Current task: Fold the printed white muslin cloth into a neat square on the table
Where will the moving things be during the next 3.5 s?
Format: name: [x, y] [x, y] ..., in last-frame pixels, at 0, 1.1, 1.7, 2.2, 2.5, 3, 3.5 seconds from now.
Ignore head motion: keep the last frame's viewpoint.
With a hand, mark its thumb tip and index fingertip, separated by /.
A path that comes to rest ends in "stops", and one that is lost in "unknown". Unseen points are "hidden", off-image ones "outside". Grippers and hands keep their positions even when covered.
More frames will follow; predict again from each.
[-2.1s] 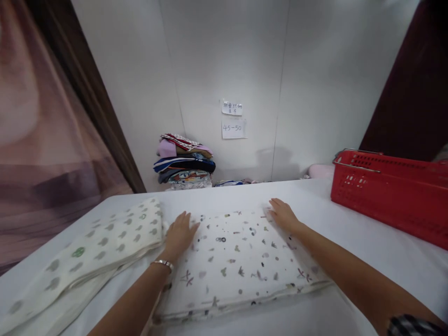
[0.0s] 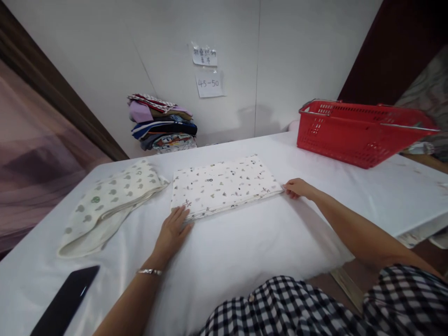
left hand: [190, 223]/[189, 211] [185, 222]/[184, 211] [180, 223]/[179, 213] [190, 208]/[184, 200] [193, 208]/[186, 199] [176, 180]/[177, 181] [174, 176]/[173, 179]
right hand: [282, 187]/[285, 190] [278, 189]/[285, 192] [277, 189]/[281, 188] [262, 180]/[258, 172] [258, 186]/[257, 178] [248, 172]/[249, 166] [249, 174]/[250, 168]

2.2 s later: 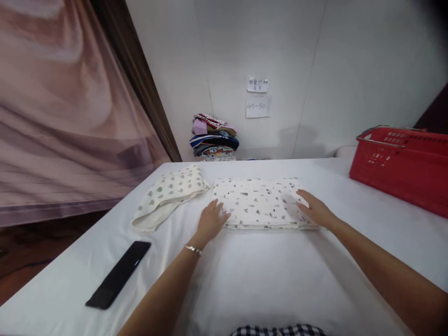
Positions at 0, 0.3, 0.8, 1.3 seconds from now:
left hand: [225, 215]/[220, 205] [227, 216]/[222, 205] [217, 185]/[217, 187] [215, 181]/[214, 184]
right hand: [301, 206]/[297, 196] [294, 211]/[294, 202] [285, 193]/[286, 187] [286, 195]/[286, 188]

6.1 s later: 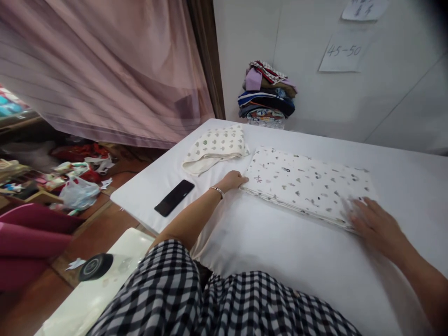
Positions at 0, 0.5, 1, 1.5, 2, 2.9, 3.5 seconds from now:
left hand: [248, 179]/[241, 183] [256, 189]/[256, 188] [253, 188]/[252, 191] [251, 193]/[251, 193] [271, 184]/[274, 179] [265, 177]/[262, 166] [276, 157]/[269, 150]

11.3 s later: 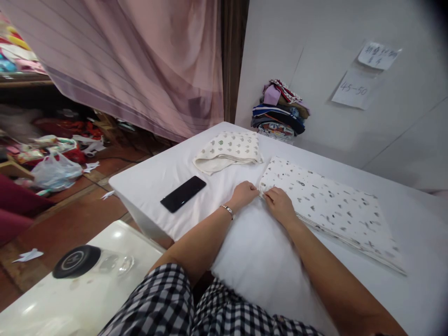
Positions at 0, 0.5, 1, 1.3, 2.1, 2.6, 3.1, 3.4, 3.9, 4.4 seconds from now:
white muslin cloth with small multicolored prints: [322, 203] [321, 203] [322, 203] [321, 203] [322, 204] [322, 203] [322, 203] [318, 200] [316, 196] [307, 192]
left hand: [257, 192]/[256, 195] [256, 193]/[256, 194] [254, 192]/[254, 194] [256, 190]/[256, 190] [259, 193]/[253, 195] [257, 192]/[257, 190] [264, 191]/[261, 185] [261, 188]/[259, 182] [259, 188]/[256, 183] [259, 187]/[254, 181]
right hand: [264, 195]/[263, 199] [266, 192]/[266, 196] [264, 195]/[263, 198] [265, 195]/[263, 196] [267, 191]/[265, 192] [264, 194]/[264, 197] [263, 195]/[261, 196] [262, 195]/[258, 192] [270, 206]/[265, 199] [377, 263]/[365, 249]

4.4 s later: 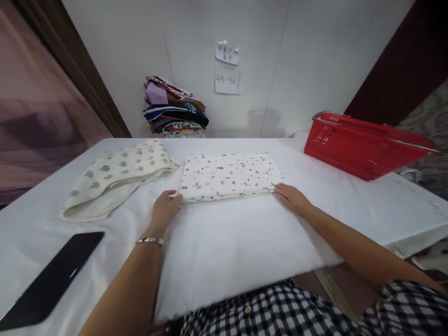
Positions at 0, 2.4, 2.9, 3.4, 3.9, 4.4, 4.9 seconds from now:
white muslin cloth with small multicolored prints: [230, 175] [238, 178] [241, 182] [239, 178] [238, 178] [235, 180] [234, 182]
left hand: [182, 196]/[177, 193] [185, 203]/[181, 199] [184, 208]/[181, 208] [181, 210]/[180, 210] stops
right hand: [280, 195]/[273, 191] [294, 188]/[296, 188] [293, 192]/[294, 186] [257, 186]/[252, 178] [199, 170]/[192, 172] [191, 170]/[190, 173] [191, 171]/[184, 175]

